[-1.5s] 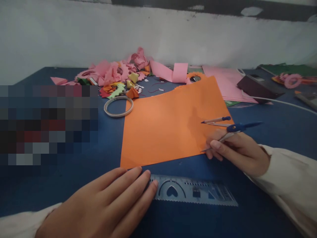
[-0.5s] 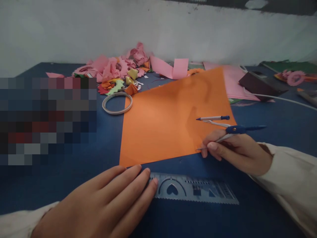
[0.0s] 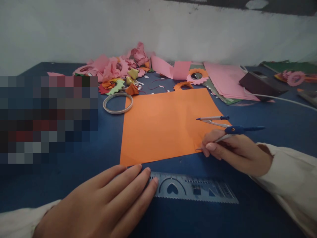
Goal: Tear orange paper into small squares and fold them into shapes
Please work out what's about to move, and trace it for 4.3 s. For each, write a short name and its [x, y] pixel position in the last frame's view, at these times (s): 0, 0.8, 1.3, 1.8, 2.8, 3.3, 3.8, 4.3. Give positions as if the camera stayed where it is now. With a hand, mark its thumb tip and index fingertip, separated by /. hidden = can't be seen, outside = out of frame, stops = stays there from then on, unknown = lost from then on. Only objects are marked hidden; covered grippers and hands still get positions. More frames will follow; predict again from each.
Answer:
clear plastic stencil ruler: [186, 188] [130, 204] [119, 204] [114, 206] [103, 212] [106, 210] [103, 215] [106, 204]
blue and silver drawing compass: [229, 130] [231, 124] [162, 113] [155, 122] [151, 122] stops
left hand: [127, 205]/[160, 185] [111, 145]/[133, 154] [123, 197]/[128, 136] [116, 178]/[125, 147] [110, 182]/[114, 151] [120, 189]/[119, 155] [122, 186]/[112, 154] [124, 177]/[120, 145]
right hand: [208, 144]/[212, 156] [212, 140]/[209, 152] [129, 128]/[119, 134] [135, 129]/[124, 136] [133, 130]/[126, 139] stops

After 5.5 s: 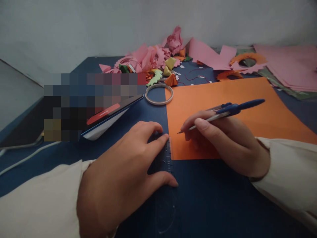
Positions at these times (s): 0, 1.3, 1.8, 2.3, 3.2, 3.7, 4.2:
clear plastic stencil ruler: [165, 197] [165, 200] [165, 200] [164, 201] [166, 226] [170, 229] [216, 140]
blue and silver drawing compass: [225, 110] [216, 119] [213, 117] [210, 116] [197, 119] hidden hidden
left hand: [173, 177]/[168, 139] [174, 180]/[169, 139] [176, 182]/[167, 142] [175, 183]/[168, 143] [178, 184]/[166, 143] [171, 129]/[139, 141] [171, 133]/[161, 146]
right hand: [197, 122]/[182, 131] [189, 134]/[178, 139] [188, 131]/[177, 136] [186, 132]/[178, 138] [185, 131]/[175, 138] unknown

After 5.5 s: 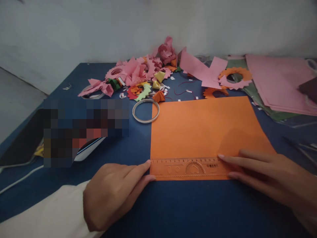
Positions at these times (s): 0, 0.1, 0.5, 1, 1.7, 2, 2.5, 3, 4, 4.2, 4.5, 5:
left hand: [151, 176]/[151, 165] [151, 176]/[152, 165] [152, 175]/[153, 165] [151, 176]/[153, 165] [153, 176]/[157, 171] [159, 192]/[169, 179] [157, 197]/[169, 180] [158, 198]/[170, 180] [155, 196]/[170, 179] [155, 198]/[169, 179] stops
right hand: [236, 173]/[219, 158] [237, 173]/[220, 158] [238, 175]/[221, 159] [239, 174]/[221, 159] [239, 174]/[221, 159] [239, 174]/[221, 159] [239, 174]/[220, 159] [243, 178]/[228, 155] [242, 173]/[233, 160] [242, 174]/[234, 160] [242, 174]/[234, 161] [244, 177]/[232, 157]

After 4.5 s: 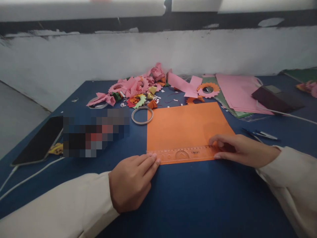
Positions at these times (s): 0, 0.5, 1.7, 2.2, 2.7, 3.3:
orange paper sheet: [187, 132] [187, 132] [184, 135] [182, 142] [190, 144] [192, 144]
clear plastic stencil ruler: [181, 155] [181, 154] [177, 157] [181, 158] [191, 162] [155, 160]
right hand: [215, 155]/[211, 149] [216, 157]/[209, 146] [160, 111]/[162, 108] [176, 123]/[184, 126] [201, 151]/[199, 151] [199, 152]/[194, 154]

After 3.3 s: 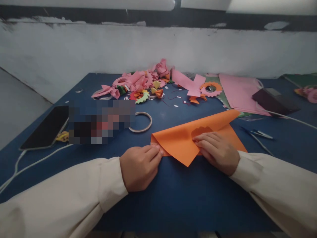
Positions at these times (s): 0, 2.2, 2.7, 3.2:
orange paper sheet: [194, 138] [202, 134] [200, 135] [198, 135]
clear plastic stencil ruler: [159, 150] [193, 147] stops
left hand: [158, 163]/[164, 154] [184, 158]/[188, 151] [182, 150]/[190, 150] [183, 151]/[189, 151]
right hand: [200, 145]/[195, 147] [210, 116]/[203, 121] [209, 118]/[205, 123] unknown

